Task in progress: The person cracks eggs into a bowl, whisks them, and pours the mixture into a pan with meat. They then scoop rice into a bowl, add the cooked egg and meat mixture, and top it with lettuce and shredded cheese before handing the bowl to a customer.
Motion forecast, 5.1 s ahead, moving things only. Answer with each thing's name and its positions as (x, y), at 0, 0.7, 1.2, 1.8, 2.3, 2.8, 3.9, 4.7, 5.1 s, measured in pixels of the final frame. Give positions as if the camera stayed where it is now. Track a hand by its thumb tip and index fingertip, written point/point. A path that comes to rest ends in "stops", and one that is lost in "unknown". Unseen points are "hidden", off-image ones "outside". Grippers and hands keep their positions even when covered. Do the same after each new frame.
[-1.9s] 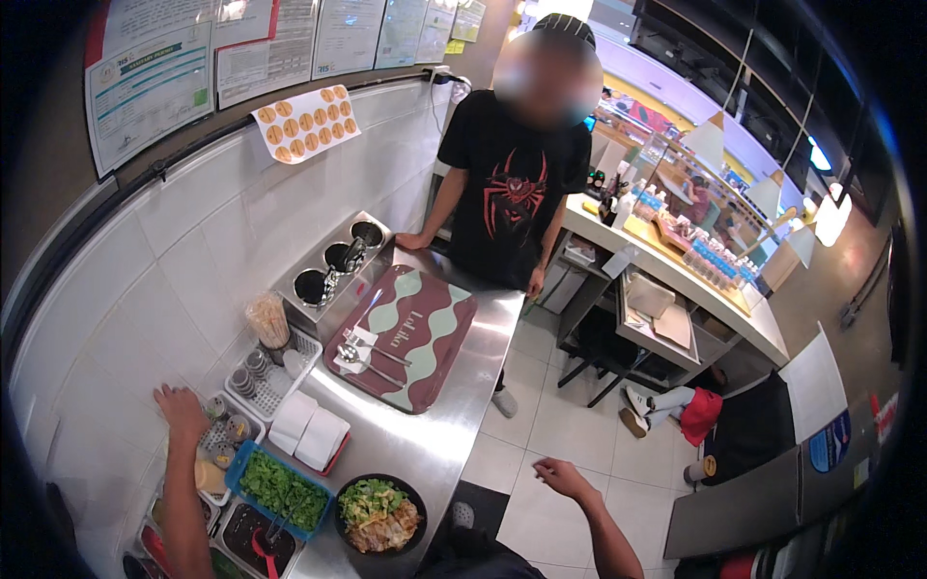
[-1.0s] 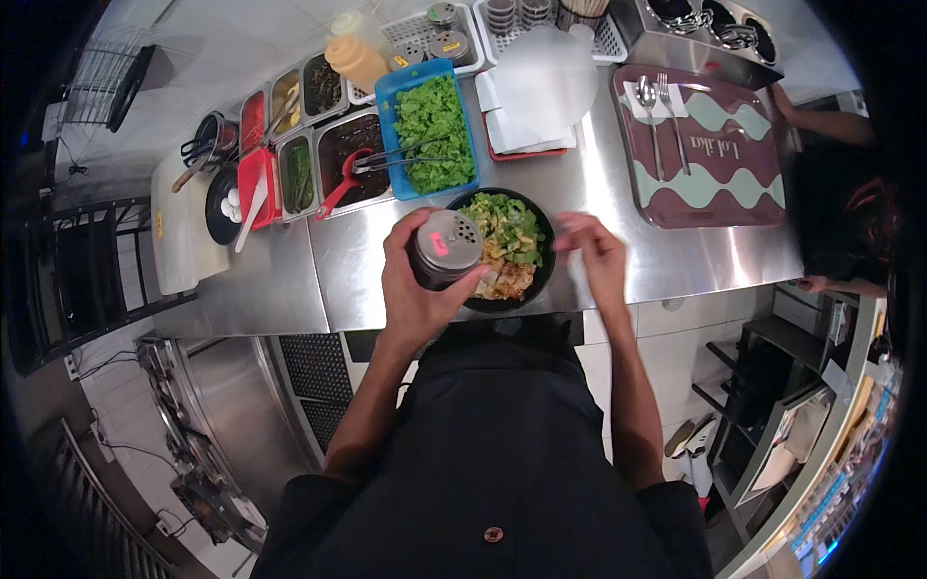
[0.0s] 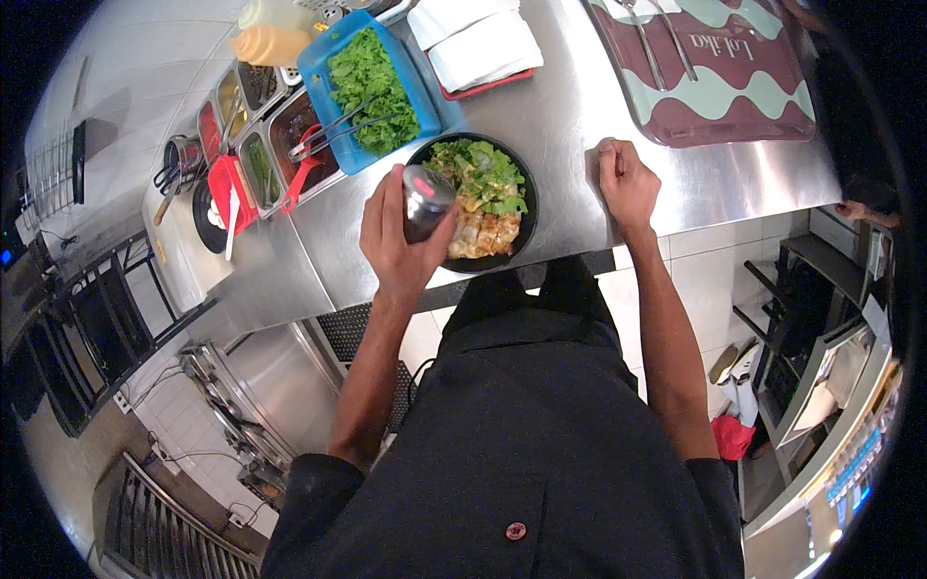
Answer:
metal-lidded seasoning shaker with pink label: (424, 201) (455, 268) (472, 277) (419, 260) (280, 210) hidden (314, 2) stops
small metal garnish tongs: (264, 175) (264, 175) (264, 175) (264, 175) (264, 175) (264, 175) (264, 175) (251, 167) (238, 185)
left hand: (450, 206)/(399, 166) (487, 278)/(424, 246) (499, 289)/(447, 262) (440, 270)/(383, 243) (307, 229)/(216, 197) outside (201, 147)/(203, 148) (260, 173)/(253, 173) (243, 202)/(238, 190)
right hand: (607, 148)/(610, 150) (608, 147)/(611, 149) (605, 150)/(608, 152) (610, 149)/(612, 150) (623, 154)/(625, 159) (619, 153)/(620, 152) (623, 155)/(624, 154) (624, 144)/(626, 147) (626, 146)/(629, 146)

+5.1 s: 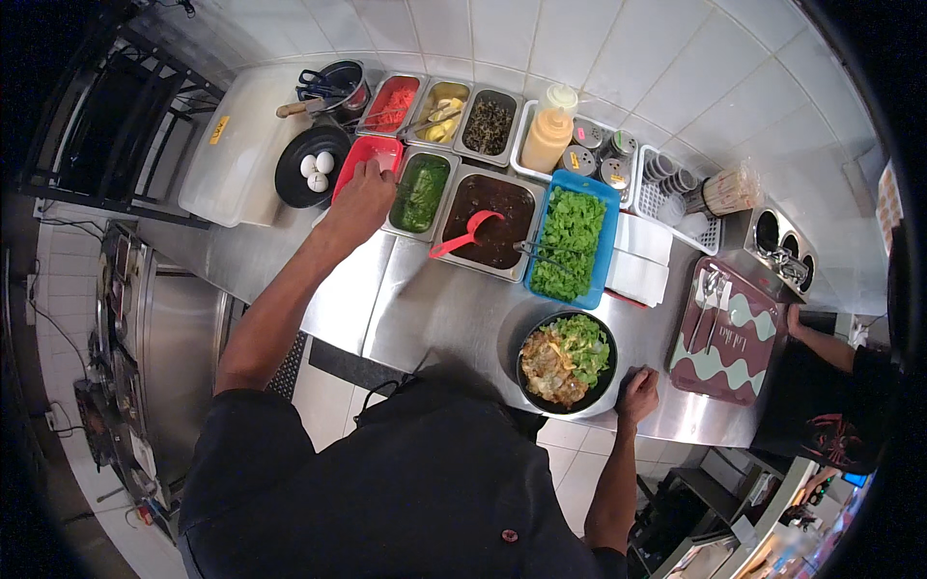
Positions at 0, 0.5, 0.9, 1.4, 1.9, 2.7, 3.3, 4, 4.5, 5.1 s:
black bowl of meat, egg and lettuce: (566, 360) (566, 360) (566, 360) (569, 361) (567, 362) (572, 367) (577, 370) (574, 363) (707, 384) (751, 348)
small metal garnish tongs: (403, 184) (421, 175) (411, 175) (397, 174) (420, 201) (547, 393) (556, 394) hidden hidden hidden
left hand: (375, 195)/(380, 180) (400, 181)/(403, 170) (394, 185)/(398, 173) (363, 185)/(367, 170) (381, 212)/(379, 199) (509, 395)/(520, 383) (502, 396)/(529, 383) (390, 205)/(386, 198) (391, 204)/(377, 190) (590, 244)/(578, 222)
right hand: (645, 369)/(644, 370) (644, 370)/(642, 371) (643, 373)/(638, 369) (600, 393)/(591, 386) (596, 386)/(580, 387) (596, 383)/(578, 385) (594, 383)/(577, 389) (590, 388)/(578, 394) (684, 410)/(669, 407) (727, 354)/(715, 356)

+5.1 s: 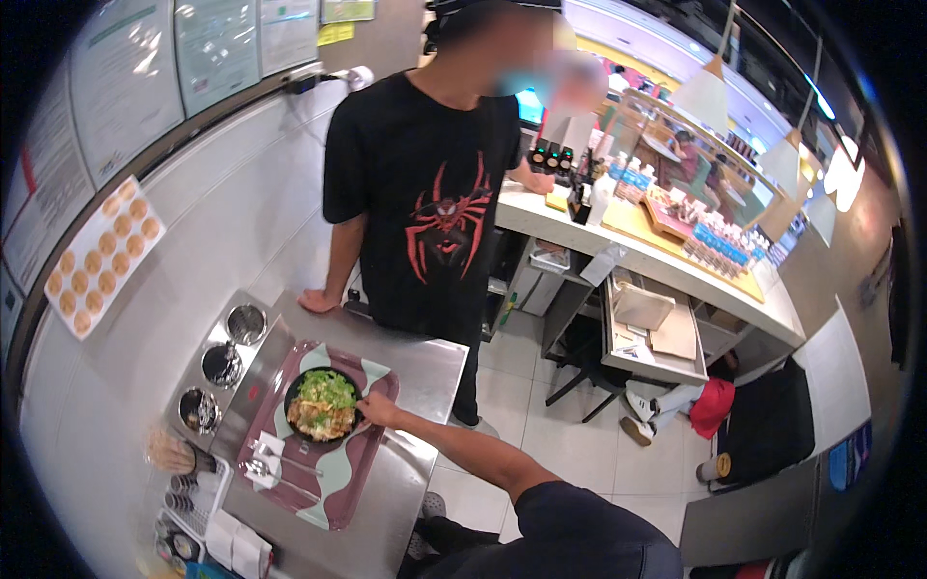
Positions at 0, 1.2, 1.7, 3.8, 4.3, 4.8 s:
left hand: outside (573, 362)/(567, 361) (587, 305)/(583, 302) unknown
right hand: (353, 403)/(359, 413) (612, 340)/(603, 343) (600, 296)/(592, 294) unknown

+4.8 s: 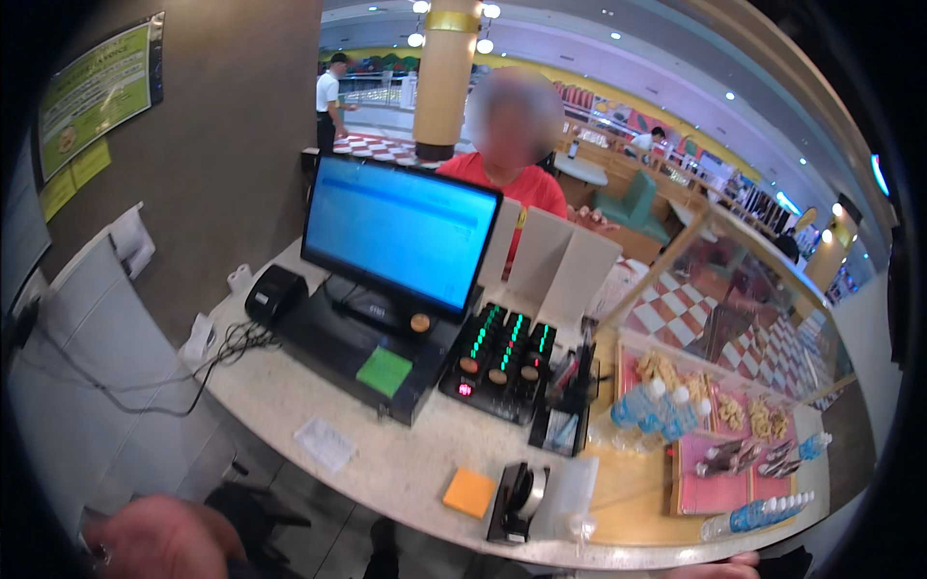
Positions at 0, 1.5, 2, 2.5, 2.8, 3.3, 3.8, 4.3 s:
left hand: outside/(181, 567) (367, 500)/(368, 498) (371, 491)/(371, 492) (375, 494)/(375, 490) (376, 491)/(375, 491) (369, 481)/(368, 482) (368, 504)/(367, 507) outside

